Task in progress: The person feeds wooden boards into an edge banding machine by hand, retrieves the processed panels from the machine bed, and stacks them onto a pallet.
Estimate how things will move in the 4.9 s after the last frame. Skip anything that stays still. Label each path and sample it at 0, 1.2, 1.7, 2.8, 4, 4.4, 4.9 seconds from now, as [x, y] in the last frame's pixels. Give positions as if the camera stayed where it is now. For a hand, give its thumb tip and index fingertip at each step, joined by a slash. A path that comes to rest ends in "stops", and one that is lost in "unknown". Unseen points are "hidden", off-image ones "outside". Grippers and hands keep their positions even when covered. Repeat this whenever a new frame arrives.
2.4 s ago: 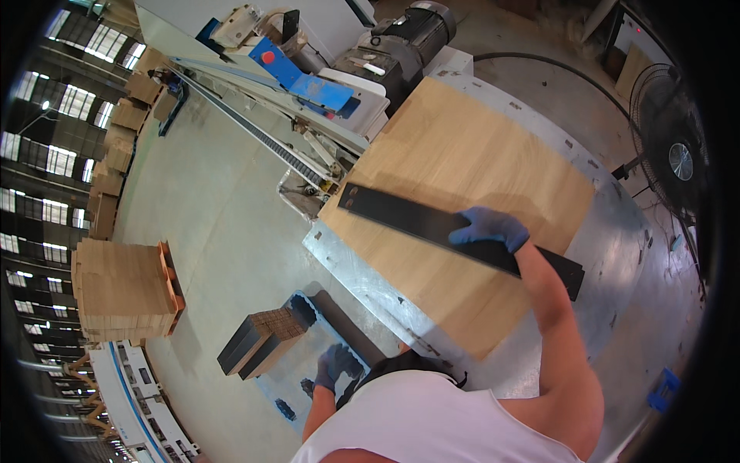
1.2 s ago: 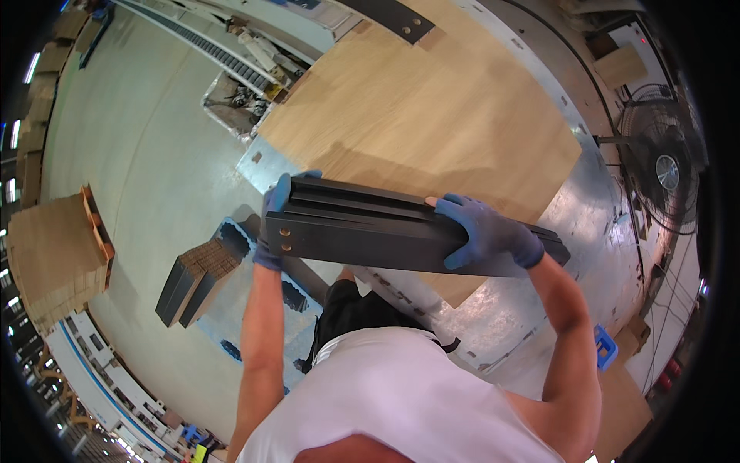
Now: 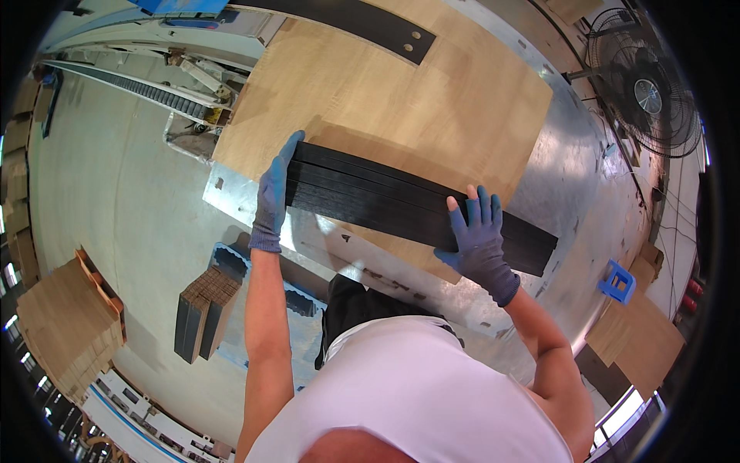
bundle of long black boards: [410, 205] [413, 207] [407, 206] [410, 206] [257, 283] [236, 329] [224, 349]
left hand: [278, 156]/[298, 137] [265, 156]/[297, 139] [265, 152]/[302, 137] [309, 155]/[313, 142] [280, 274]/[277, 256] [248, 322]/[241, 306] [225, 344]/[224, 338]
right hand: [444, 250]/[451, 198] [450, 246]/[455, 199] [449, 243]/[455, 198] [448, 244]/[455, 196] [291, 306]/[257, 282] [247, 341]/[222, 318] [223, 356]/[216, 341]

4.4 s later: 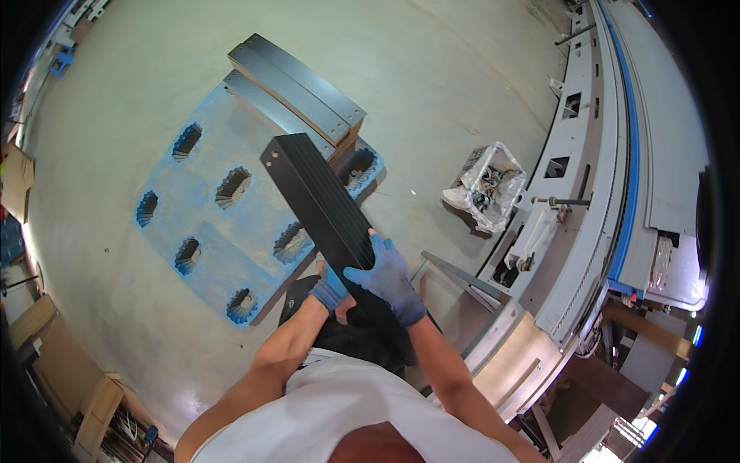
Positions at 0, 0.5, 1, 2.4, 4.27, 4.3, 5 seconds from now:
bundle of long black boards: [338, 226] [291, 168] [263, 128] [256, 94] [267, 97] [267, 97] [271, 107]
left hand: [343, 244]/[362, 236] [299, 181]/[302, 175] [252, 140]/[264, 140] [268, 120]/[265, 125] [290, 108]/[273, 125] [291, 108]/[273, 124] [280, 116]/[270, 130]
right hand: [350, 272]/[374, 230] [296, 190]/[302, 161] [265, 140]/[279, 128] [289, 95]/[296, 86] [312, 74]/[317, 80] [312, 75]/[318, 80] [306, 80]/[313, 80]

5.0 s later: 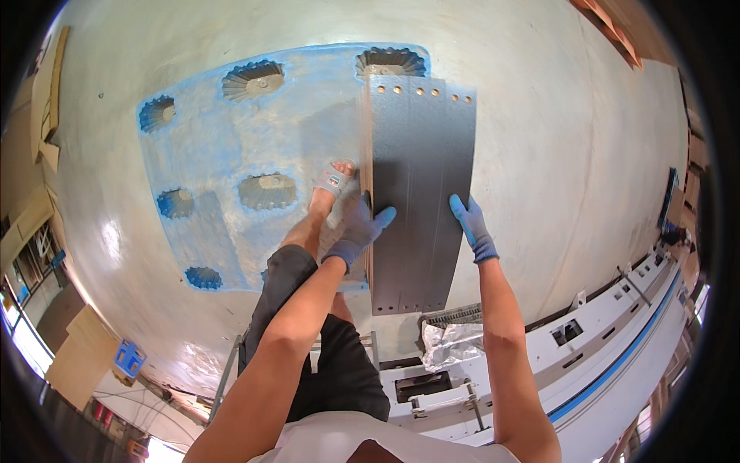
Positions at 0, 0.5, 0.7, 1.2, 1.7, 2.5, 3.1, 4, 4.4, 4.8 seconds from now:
left hand: [380, 206]/[355, 189] [289, 233]/[288, 220] [261, 271]/[260, 260] [257, 303]/[255, 295] [242, 301]/[240, 308] [251, 299]/[255, 290] [241, 316]/[242, 308] [222, 339]/[224, 326] [254, 349]/[254, 332] [253, 342]/[254, 330]
right hand: [446, 188]/[449, 179] [443, 292]/[451, 283] [421, 334]/[422, 331] [386, 368]/[381, 367] [325, 386]/[326, 386] [333, 431]/[342, 435] [316, 428]/[323, 433] [311, 434]/[316, 437] stops

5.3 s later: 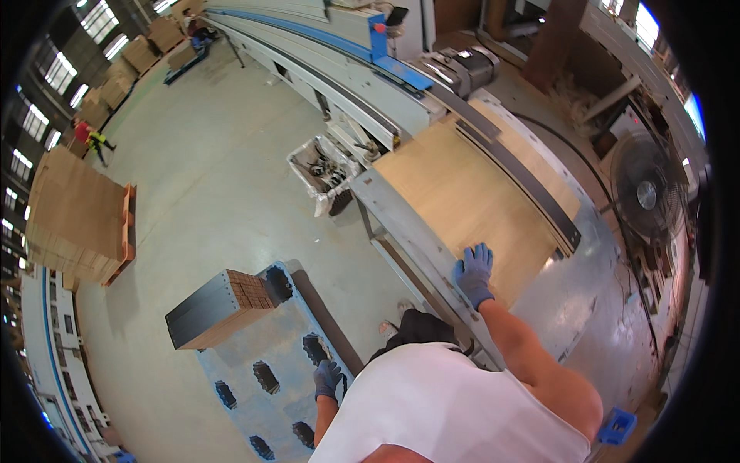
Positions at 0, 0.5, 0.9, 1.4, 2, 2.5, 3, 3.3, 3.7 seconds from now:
left hand: [326, 360]/[331, 360] [354, 372]/[352, 373] [353, 363]/[350, 365] [358, 364]/[357, 368] [351, 355]/[358, 357] [352, 356]/[354, 361] [360, 363]/[357, 368] [359, 371]/[355, 371] [357, 370]/[350, 372]

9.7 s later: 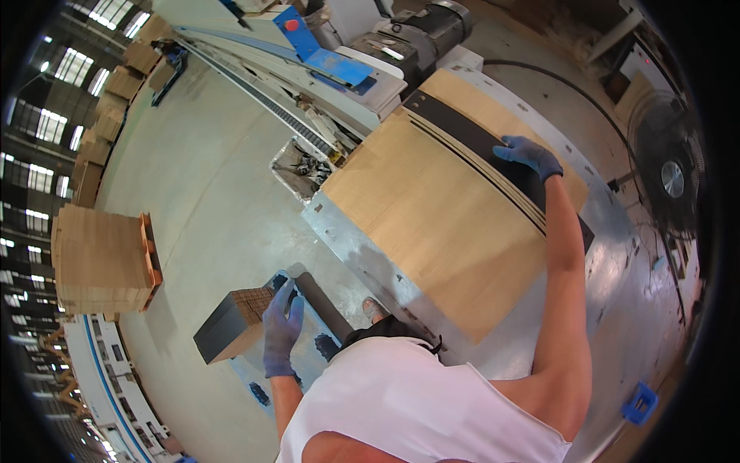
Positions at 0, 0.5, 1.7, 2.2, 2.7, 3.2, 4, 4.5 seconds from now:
bundle of long black boards: [504, 160] [480, 180] [403, 269] [393, 218] [411, 226] stops
left hand: [298, 300]/[291, 283] [318, 298]/[316, 288] [321, 252]/[330, 256] [350, 179]/[363, 186] [361, 180]/[374, 175] [372, 188]/[380, 176] [379, 189]/[384, 175] [351, 177]/[378, 175]
right hand: [497, 151]/[505, 141] [476, 175]/[478, 170] [431, 280]/[414, 255] [450, 261]/[444, 213] [439, 267]/[450, 223] [460, 283]/[476, 234] [463, 282]/[476, 235] [464, 277]/[474, 233]

